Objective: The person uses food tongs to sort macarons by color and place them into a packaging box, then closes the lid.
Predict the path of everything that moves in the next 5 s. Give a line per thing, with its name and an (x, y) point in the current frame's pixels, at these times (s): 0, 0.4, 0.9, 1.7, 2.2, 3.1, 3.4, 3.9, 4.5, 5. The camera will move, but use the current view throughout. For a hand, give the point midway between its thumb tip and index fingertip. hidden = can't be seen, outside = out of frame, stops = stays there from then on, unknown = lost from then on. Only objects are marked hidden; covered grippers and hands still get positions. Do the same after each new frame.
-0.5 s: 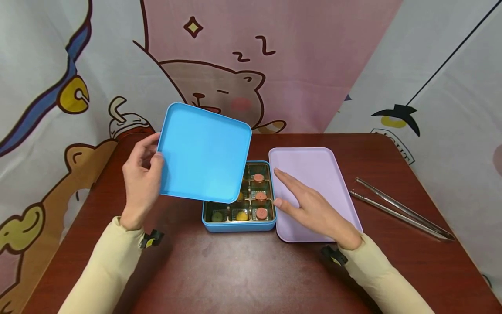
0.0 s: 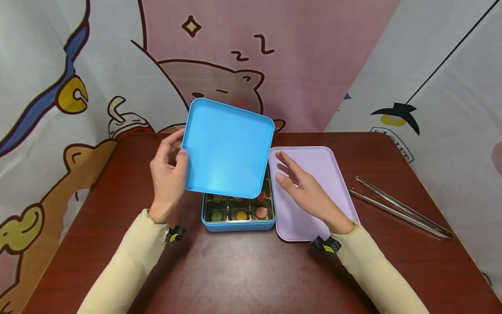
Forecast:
blue square box lid: (227, 148) (238, 149) (243, 148) (248, 145) (245, 142) (246, 163) (243, 170) (240, 180) (240, 186) (239, 189)
left hand: (188, 140) (201, 140) (206, 143) (217, 152) (212, 152) (205, 168) (209, 173) (216, 188) (217, 199) (216, 202)
right hand: (283, 163) (283, 157) (286, 154) (292, 148) (290, 147) (294, 163) (288, 171) (277, 193) (272, 200) (271, 202)

